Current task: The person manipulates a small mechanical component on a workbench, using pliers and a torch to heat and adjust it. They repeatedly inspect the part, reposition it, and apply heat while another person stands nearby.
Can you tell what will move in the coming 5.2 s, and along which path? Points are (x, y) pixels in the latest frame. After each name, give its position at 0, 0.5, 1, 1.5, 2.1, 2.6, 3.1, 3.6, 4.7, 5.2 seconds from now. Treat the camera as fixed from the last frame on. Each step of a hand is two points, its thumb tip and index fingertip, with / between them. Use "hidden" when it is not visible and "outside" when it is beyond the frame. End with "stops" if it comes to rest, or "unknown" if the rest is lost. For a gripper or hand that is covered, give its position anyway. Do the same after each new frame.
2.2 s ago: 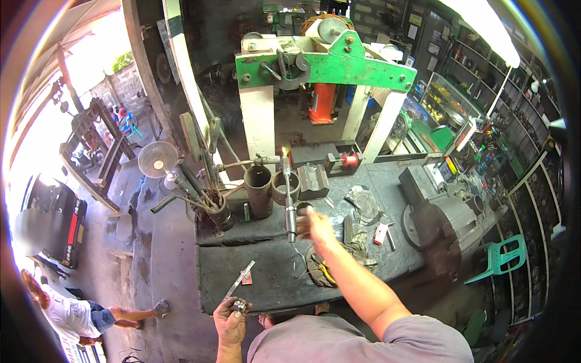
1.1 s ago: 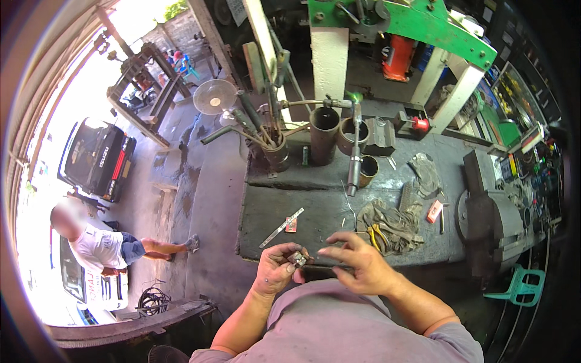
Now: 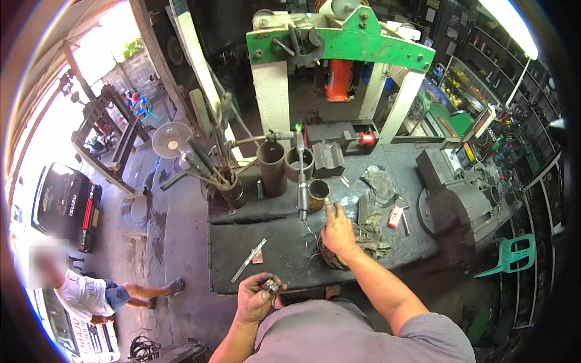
small metal component (brush holder): (271, 287) (262, 282) (263, 283) (264, 277) (275, 257) (277, 263) (280, 263) (283, 263) (285, 265) (281, 261)
large copper-tipped soldering iron: (302, 180) (302, 180) (303, 175) (330, 168) (344, 246) (317, 257) (318, 262) (321, 269) (308, 273) (308, 272)
left hand: (268, 294)/(270, 275) (260, 288)/(260, 273) (261, 290)/(261, 274) (262, 285)/(261, 267) (272, 267)/(263, 245) (276, 273)/(265, 252) (283, 274)/(270, 257) (282, 273)/(276, 258) (284, 273)/(278, 261) (280, 270)/(272, 256)
right hand: (327, 228)/(329, 198) (331, 220)/(328, 198) (310, 188)/(304, 192) (353, 203)/(353, 197) (410, 242)/(400, 224) (384, 244)/(378, 232) (385, 251)/(380, 239) (400, 267)/(384, 246) (386, 256)/(387, 252) (394, 262)/(384, 247)

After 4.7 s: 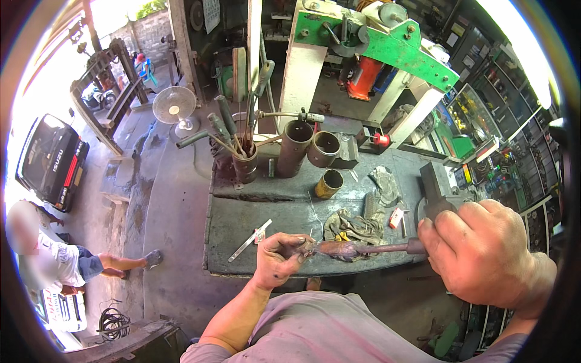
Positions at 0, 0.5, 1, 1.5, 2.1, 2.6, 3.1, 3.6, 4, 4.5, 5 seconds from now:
large copper-tipped soldering iron: (381, 249) (384, 247) (396, 246) (394, 249) (386, 247) (388, 246) (392, 249) (412, 234) (404, 243) (387, 256) (378, 207)
left hand: (305, 257)/(300, 243) (300, 253)/(293, 237) (294, 255)/(290, 238) (296, 257)/(292, 239) (298, 254)/(297, 241) (299, 253)/(299, 239) (299, 252)/(295, 236) (293, 256)/(291, 238) (291, 259)/(290, 242) (291, 259)/(291, 242) (298, 258)/(295, 242)
right hand: (441, 237)/(444, 232) (445, 242)/(441, 228) (450, 240)/(450, 231) (441, 242)/(441, 233) (438, 248)/(437, 236) (435, 246)/(441, 240) (442, 251)/(445, 239) (454, 253)/(459, 232) (424, 266)/(429, 251) (398, 277)/(400, 264) (378, 233)/(370, 239)

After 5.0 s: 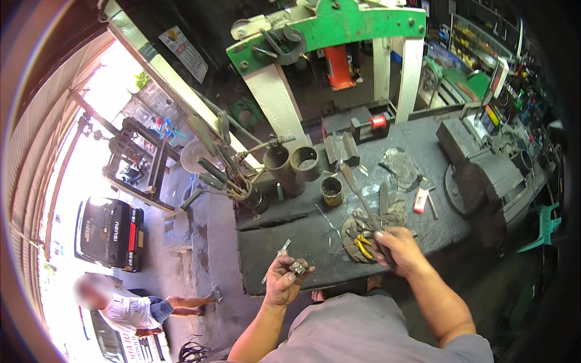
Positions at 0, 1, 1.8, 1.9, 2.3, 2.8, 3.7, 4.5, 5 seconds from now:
small metal component (brush holder): (298, 268) (284, 272) (317, 273) (317, 275) (316, 278) (319, 280) (322, 281) (303, 281) (306, 282)
large copper-tipped soldering iron: (365, 209) (306, 177) stops
yellow-handled pliers: (362, 245) (362, 245) (362, 245) (362, 245) (362, 245) (362, 245) (362, 245) (370, 233) (339, 273)
left hand: (293, 275)/(289, 262) (282, 280)/(277, 263) (323, 281)/(308, 275) (322, 282)/(308, 278) (322, 285)/(308, 280) (320, 286)/(312, 275) (318, 289)/(316, 273) (302, 288)/(298, 271) (304, 292)/(302, 272)
right hand: (376, 234)/(372, 242) (400, 224)/(401, 212) (325, 284)/(316, 266) (322, 284)/(314, 268) (324, 279)/(319, 271) (333, 276)/(335, 270) (338, 268)/(339, 262) (373, 245)/(381, 231) (353, 288)/(355, 275)

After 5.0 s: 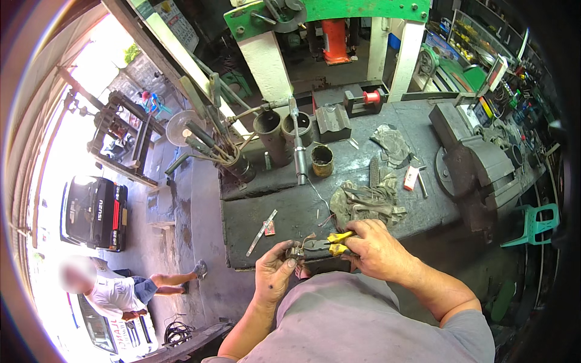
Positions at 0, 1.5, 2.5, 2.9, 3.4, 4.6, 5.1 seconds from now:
small metal component (brush holder): (295, 252) (301, 247) (289, 258) (275, 262) (267, 255) (279, 254) (288, 244)
yellow-handled pliers: (330, 243) (343, 235) (397, 181) stops
left hand: (294, 262)/(291, 241) (303, 257)/(298, 240) (298, 259)/(291, 250) (285, 263)/(279, 256) (278, 256)/(271, 247) (291, 257)/(280, 243) (300, 248)/(291, 234)
right hand: (345, 260)/(347, 246) (341, 257)/(340, 258) (354, 228)/(353, 222) (356, 224)/(357, 220) (351, 149)/(351, 146) (356, 136)/(355, 131) (351, 192)/(347, 188)

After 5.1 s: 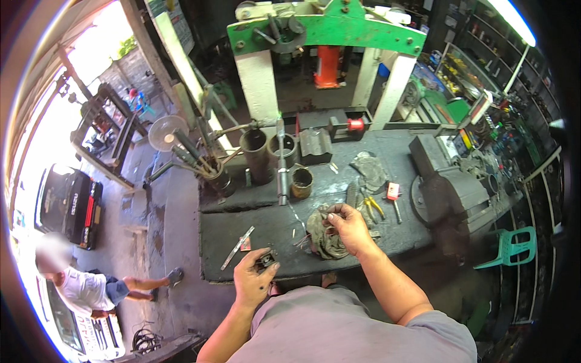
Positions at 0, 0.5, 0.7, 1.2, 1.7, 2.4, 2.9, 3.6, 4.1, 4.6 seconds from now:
small metal component (brush holder): (265, 260) (271, 266) (277, 263) (275, 261) (276, 260) (247, 261) (229, 257) (258, 223) (260, 226) (246, 220)
large copper-tipped soldering iron: (281, 163) (281, 163) (281, 163) (281, 163) (281, 163) (281, 163) (296, 152) (323, 238) (319, 240) (330, 229)
small carbon brush with copper lead: (329, 216) (307, 239) (298, 249) (294, 253) (295, 254) (263, 249) (244, 246) (278, 210) (277, 213) (265, 209)
left hand: (277, 265)/(268, 251) (288, 266)/(283, 257) (295, 259)/(290, 250) (292, 261)/(292, 254) (292, 256)/(295, 249) (263, 253)/(262, 247) (244, 249)/(242, 244) (275, 218)/(272, 212) (276, 220)/(274, 214) (265, 215)/(263, 210)
right hand: (328, 215)/(325, 211) (319, 232)/(312, 231) (308, 247)/(300, 245) (301, 258)/(297, 253) (302, 259)/(301, 251) (290, 202)/(304, 179) (286, 183)/(292, 187) (341, 271)/(341, 259) (341, 273)/(339, 262) (341, 262)/(343, 258)

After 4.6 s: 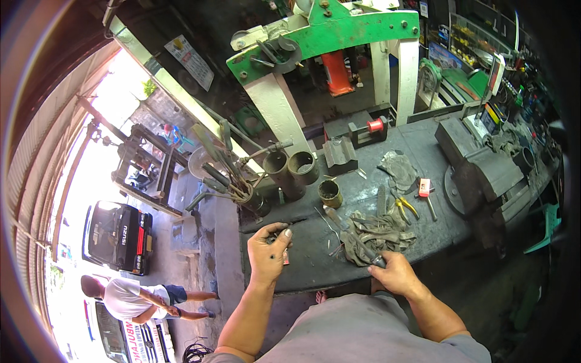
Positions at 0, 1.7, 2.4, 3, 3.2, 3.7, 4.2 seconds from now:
small metal component (brush holder): (271, 238) (306, 276) (304, 283) (289, 282) (285, 289) (286, 290) (291, 275)
large copper-tipped soldering iron: (354, 238) (305, 177) stops
small carbon brush with copper lead: (289, 226) (323, 267) hidden hidden hidden hidden hidden
left hand: (289, 231)/(287, 227) (318, 281)/(309, 254) (310, 289)/(297, 257) (301, 284)/(296, 268) (298, 289)/(291, 278) (300, 291)/(287, 273) (307, 273)/(293, 255)
right hand: (370, 269)/(374, 264) (329, 269)/(324, 263) (313, 291)/(308, 282) (352, 242)/(352, 236) (345, 256)/(344, 253) (334, 252)/(336, 250) (312, 269)/(308, 264)

